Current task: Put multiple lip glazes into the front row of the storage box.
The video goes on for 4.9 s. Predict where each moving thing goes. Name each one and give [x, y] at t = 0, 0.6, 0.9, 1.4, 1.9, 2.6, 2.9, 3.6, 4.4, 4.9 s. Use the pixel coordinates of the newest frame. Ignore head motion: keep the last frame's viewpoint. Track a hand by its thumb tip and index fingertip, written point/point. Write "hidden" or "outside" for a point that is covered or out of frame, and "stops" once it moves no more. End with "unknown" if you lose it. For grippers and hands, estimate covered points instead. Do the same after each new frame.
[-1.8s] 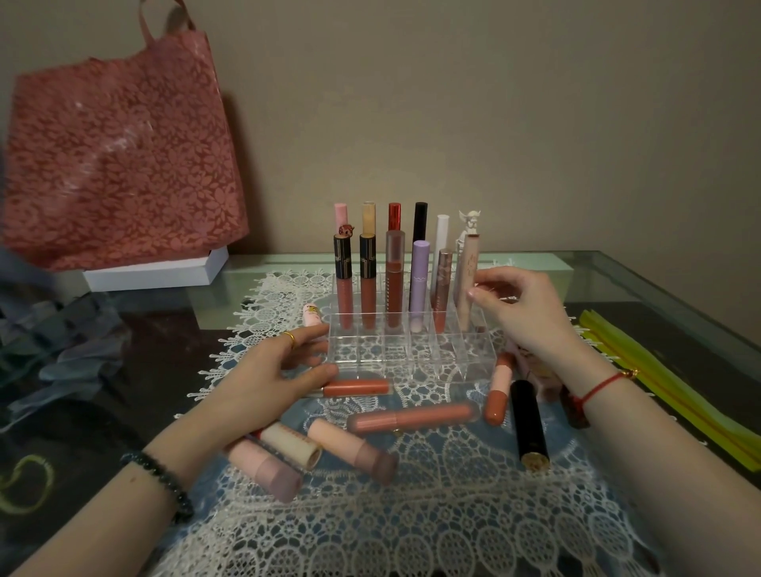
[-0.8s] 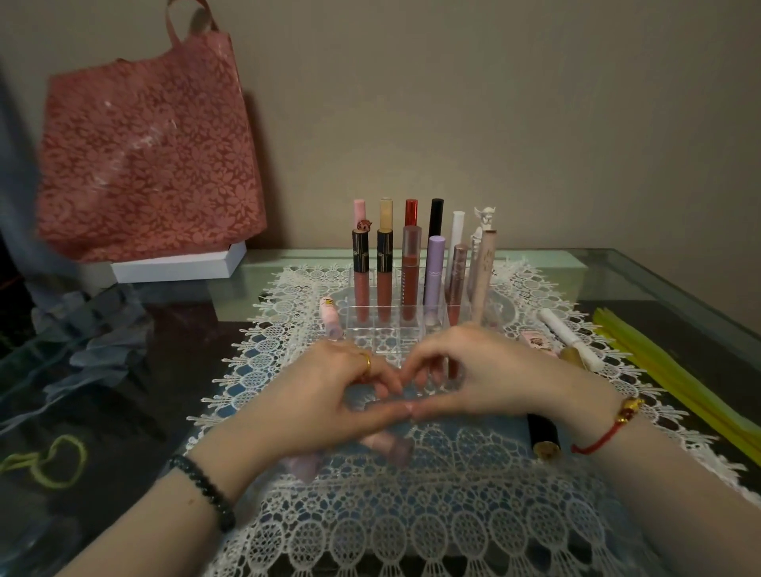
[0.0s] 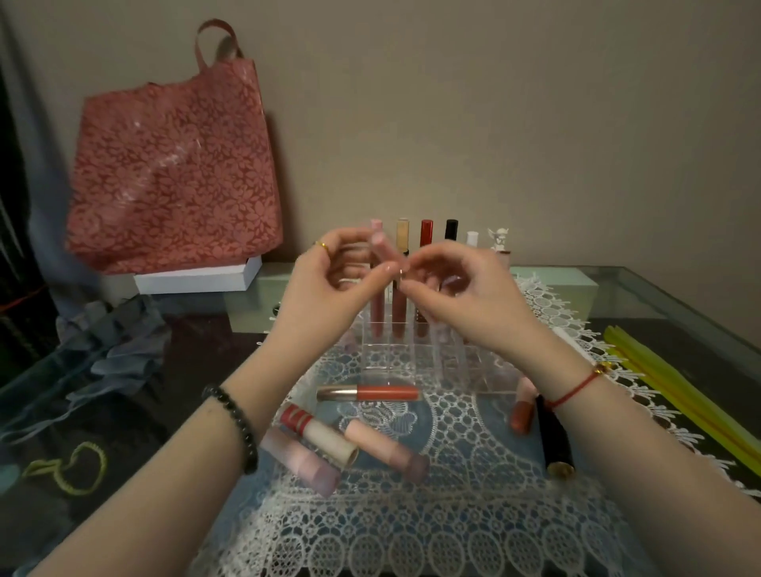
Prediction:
long frosted pink lip glaze: [401, 267] [380, 291] [380, 304] stops
orange lip glaze with silver cap: [369, 393] [369, 393] [369, 393] [369, 393] [369, 393] [369, 393] [369, 393] [370, 378] [410, 276] [409, 301]
left hand: [401, 268]/[385, 240] [381, 289]/[378, 270] [380, 300]/[378, 281] [378, 307]/[378, 288] [377, 307]/[378, 289] [346, 288]/[344, 271] [353, 358]/[351, 344] [343, 383]/[348, 361] [389, 290]/[395, 264] [386, 336]/[406, 295]
right hand: [399, 283]/[397, 267] [372, 291]/[377, 266] [368, 300]/[376, 272] [368, 309]/[376, 278] [364, 311]/[375, 279] [380, 275]/[390, 240] [368, 358]/[358, 329] [376, 394]/[362, 362] [398, 285]/[404, 258] [401, 309]/[407, 280]

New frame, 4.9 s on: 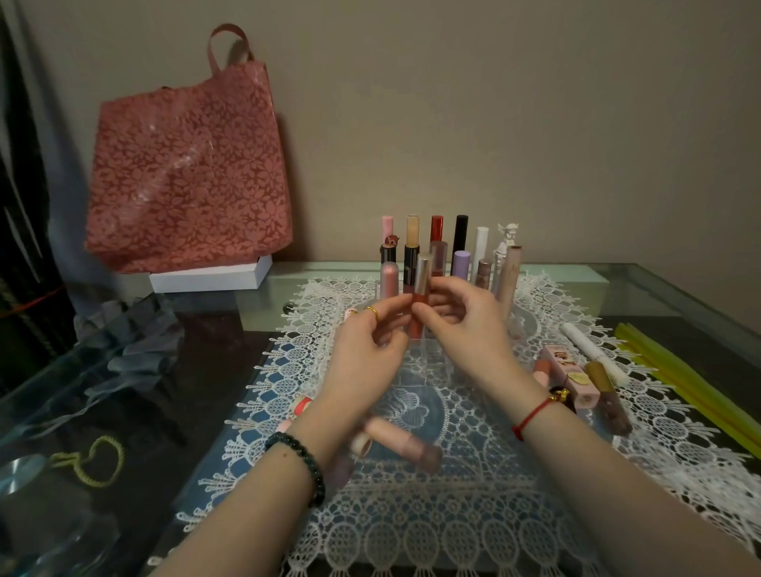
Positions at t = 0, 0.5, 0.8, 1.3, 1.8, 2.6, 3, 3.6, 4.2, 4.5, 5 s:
orange lip glaze with silver cap: [420, 296] [416, 308] [414, 316] stops
slim white lip glaze tube: [593, 353] [593, 353] [593, 353] [593, 353] [593, 353] [595, 351] [601, 349] [557, 232] [447, 288] [443, 304] [439, 316]
left hand: [397, 330]/[417, 290] [398, 337]/[414, 302] [398, 337]/[413, 306] [397, 331]/[411, 309] [377, 316]/[397, 296] [376, 340]/[377, 319] stops
right hand: [413, 304]/[418, 275] [411, 309]/[410, 291] [410, 315]/[411, 291] [409, 315]/[410, 291] [451, 280]/[453, 250] [602, 353]/[604, 337] [612, 358]/[607, 344] [569, 211]/[589, 168] [450, 264]/[448, 230] [445, 284]/[443, 250] [436, 296]/[439, 263]

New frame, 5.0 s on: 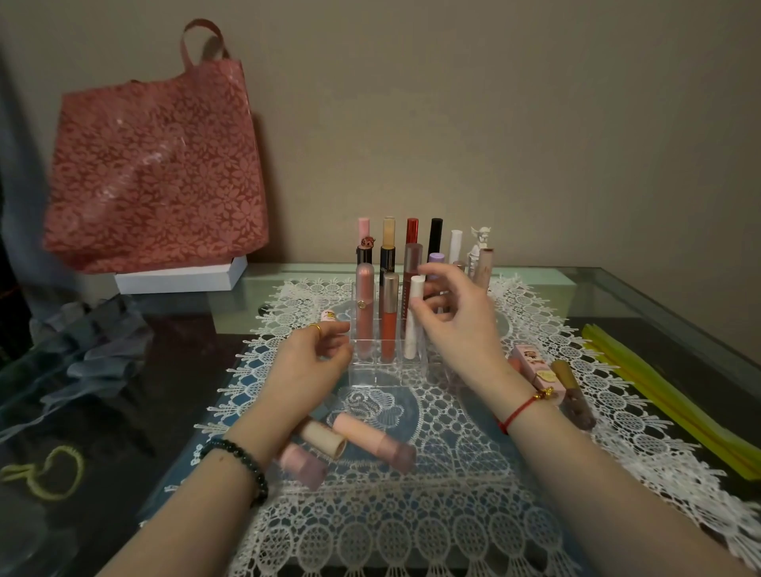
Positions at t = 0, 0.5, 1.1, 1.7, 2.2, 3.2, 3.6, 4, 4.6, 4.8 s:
clear lip gloss with mirrored cap: hidden hidden hidden hidden [493, 317] [511, 298] [556, 252] [490, 261] [448, 297] [444, 307]
right hand: [411, 297]/[414, 265] [411, 300]/[414, 265] [414, 294]/[417, 260] [523, 267]/[524, 250] [483, 314]/[481, 305] [518, 299]/[517, 284] [566, 217]/[576, 189] [494, 224]/[500, 195] [445, 262]/[443, 233] [440, 272]/[435, 242]

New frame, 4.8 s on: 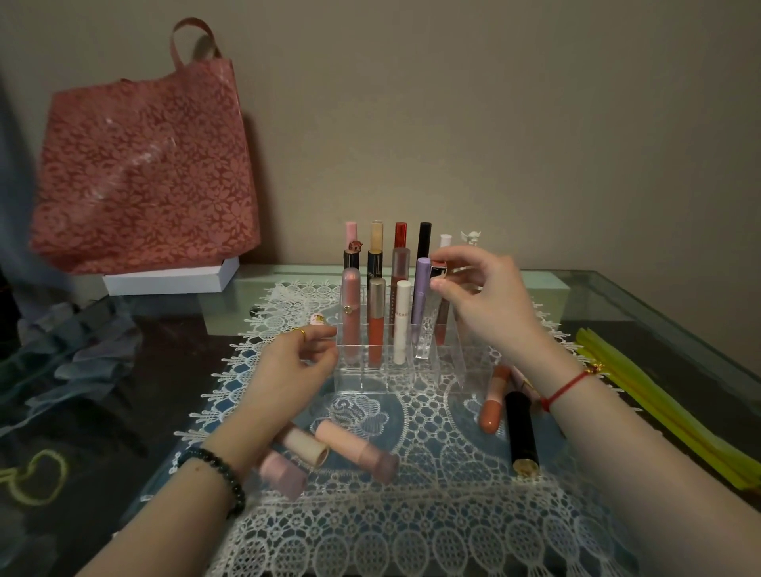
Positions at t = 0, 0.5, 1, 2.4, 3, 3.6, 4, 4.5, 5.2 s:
clear lip gloss with mirrored cap: [430, 313] [427, 317] [425, 317] [425, 317] [442, 274] [413, 338] [422, 304] [437, 289] [426, 315]
left hand: [335, 347]/[340, 325] [336, 346]/[340, 326] [335, 345]/[340, 325] [335, 347]/[339, 327] [324, 322]/[331, 310] [394, 358]/[396, 313] [402, 357]/[404, 331] [378, 360]/[334, 294] [374, 369]/[343, 309]
right hand: [427, 278]/[422, 247] [425, 281]/[417, 254] [421, 283]/[414, 254] [415, 317]/[421, 308] [433, 274]/[444, 263] [400, 356]/[391, 327] [408, 311]/[411, 280] [430, 272]/[445, 238] [417, 306]/[429, 272]

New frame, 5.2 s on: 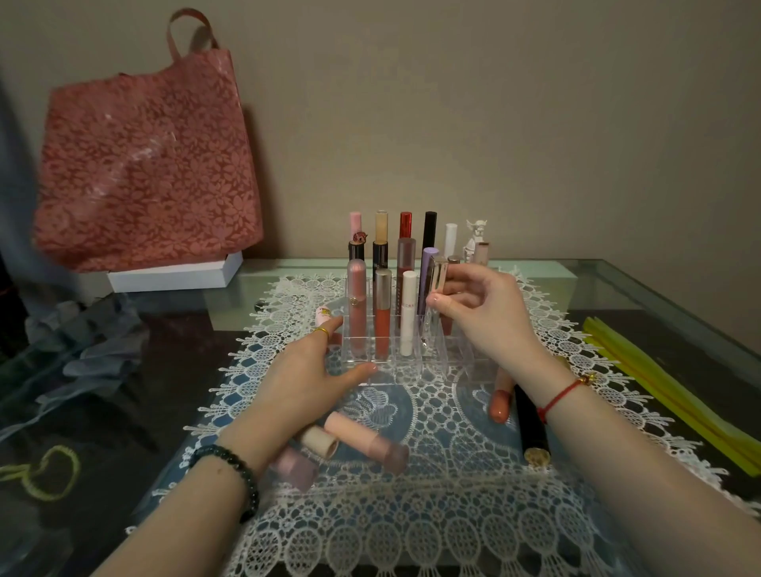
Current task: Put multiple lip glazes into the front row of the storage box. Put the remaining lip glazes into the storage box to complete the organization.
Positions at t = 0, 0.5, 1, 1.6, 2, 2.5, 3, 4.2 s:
coral lip glaze with pale pink band: [502, 393] [502, 393] [502, 393] [502, 393] [502, 393] [503, 387] [512, 335] [459, 286]
left hand: [381, 360]/[349, 301] [382, 360]/[350, 300] [380, 360]/[346, 303] [379, 364]/[349, 308] [379, 365]/[351, 309] [381, 363]/[350, 305] [380, 302]/[379, 292] [465, 351]/[459, 283]
right hand: [424, 297]/[435, 262] [431, 293]/[440, 263] [475, 272]/[480, 245] [546, 367]/[531, 329] [521, 392]/[514, 362] [474, 424]/[487, 330] [470, 402]/[505, 256] [456, 270]/[464, 240]

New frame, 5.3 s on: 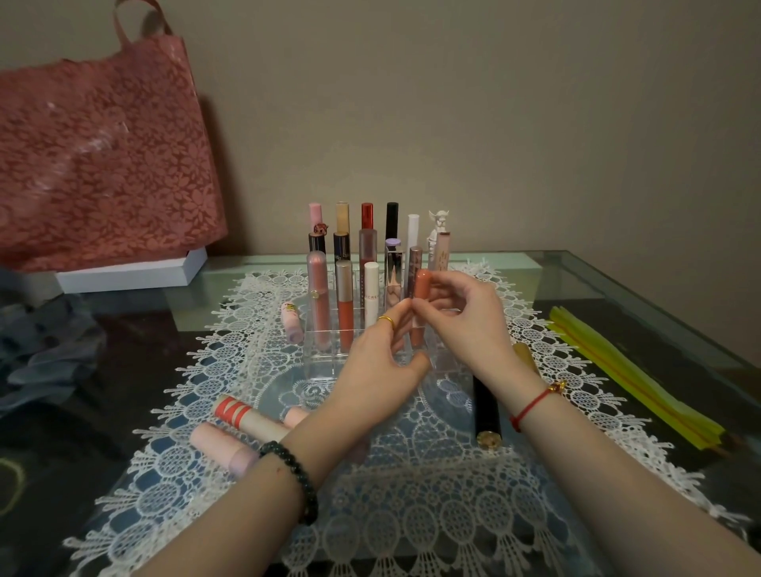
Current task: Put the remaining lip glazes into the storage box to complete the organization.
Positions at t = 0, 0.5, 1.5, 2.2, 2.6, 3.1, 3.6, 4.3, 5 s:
coral lip glaze with pale pink band: [420, 308] [414, 307] [411, 290] stops
peach lip glaze with mauve end: [312, 425] [312, 425] [312, 425] [335, 412] [366, 320] [458, 284] [445, 309] [444, 317] hidden
left hand: [429, 354]/[413, 288] [427, 352]/[417, 287] [277, 399]/[288, 366] [333, 425]/[335, 400] [371, 341]/[370, 328] [445, 321]/[454, 266] [431, 345]/[441, 289] [433, 336]/[439, 284] [300, 294]/[318, 267]
right hand: [410, 298]/[415, 269] [410, 295]/[417, 270] [306, 416]/[296, 358] [336, 420]/[321, 408] [358, 338]/[355, 295] [454, 276]/[468, 244] [441, 298]/[446, 276] [438, 302]/[446, 282] [406, 288]/[406, 246]

